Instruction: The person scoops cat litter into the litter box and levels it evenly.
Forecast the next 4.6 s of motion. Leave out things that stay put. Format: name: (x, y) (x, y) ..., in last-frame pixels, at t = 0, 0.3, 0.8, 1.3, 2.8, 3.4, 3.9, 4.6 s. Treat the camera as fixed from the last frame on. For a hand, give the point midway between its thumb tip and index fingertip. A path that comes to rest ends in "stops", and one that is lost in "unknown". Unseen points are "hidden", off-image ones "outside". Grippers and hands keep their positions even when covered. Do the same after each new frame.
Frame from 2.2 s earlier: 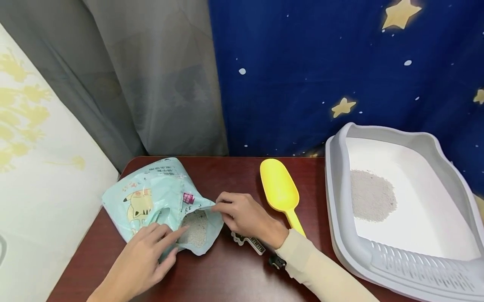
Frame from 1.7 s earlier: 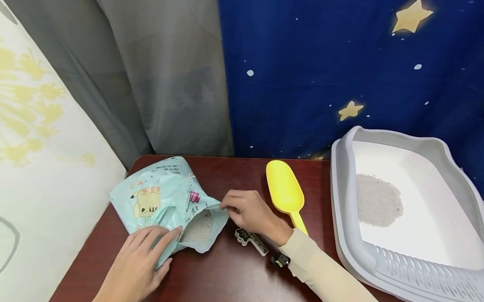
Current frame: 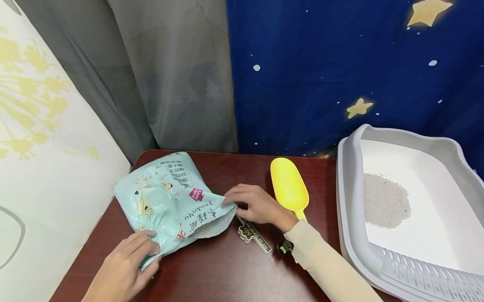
left hand: (152, 259) (155, 253) (149, 261) (147, 265) (162, 252) (163, 247) (162, 248) (162, 252)
right hand: (224, 208) (221, 208) (222, 202) (221, 211) (222, 208) (213, 220) (214, 216) (209, 216)

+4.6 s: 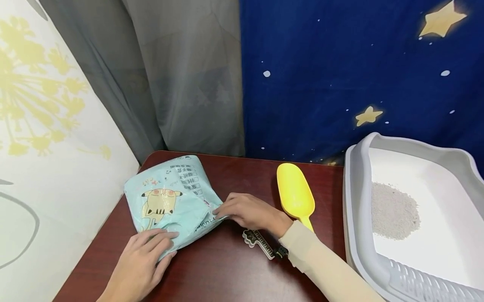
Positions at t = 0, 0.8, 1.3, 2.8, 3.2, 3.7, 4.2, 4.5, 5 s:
left hand: (169, 253) (161, 245) (160, 239) (168, 251) (167, 249) (172, 240) stops
right hand: (214, 219) (217, 209) (213, 203) (214, 218) (215, 217) (214, 215) (217, 215) (220, 215) (240, 227)

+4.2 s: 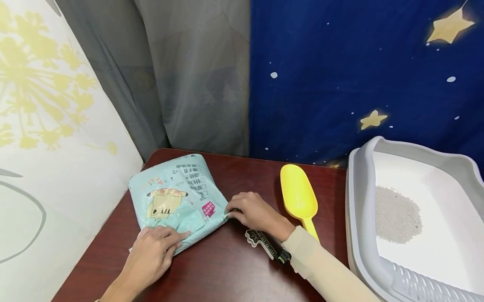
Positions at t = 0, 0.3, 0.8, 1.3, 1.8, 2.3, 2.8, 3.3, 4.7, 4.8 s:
black and white bag sealing clip: (259, 240) (259, 240) (259, 240) (259, 235) (260, 231) (264, 229) (263, 228) (243, 207) (208, 229) (207, 228)
right hand: (222, 215) (225, 215) (245, 228) (249, 234) (253, 225) (258, 224) (261, 227) (244, 208) (219, 223) (219, 223)

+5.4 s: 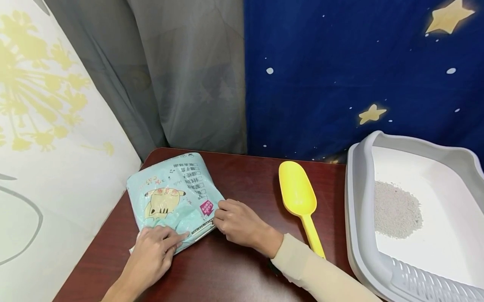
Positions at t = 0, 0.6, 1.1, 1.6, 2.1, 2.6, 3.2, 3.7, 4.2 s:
right hand: (216, 221) (215, 221) (215, 221) (215, 221) (215, 221) (214, 222) (213, 223) (213, 224) (207, 229)

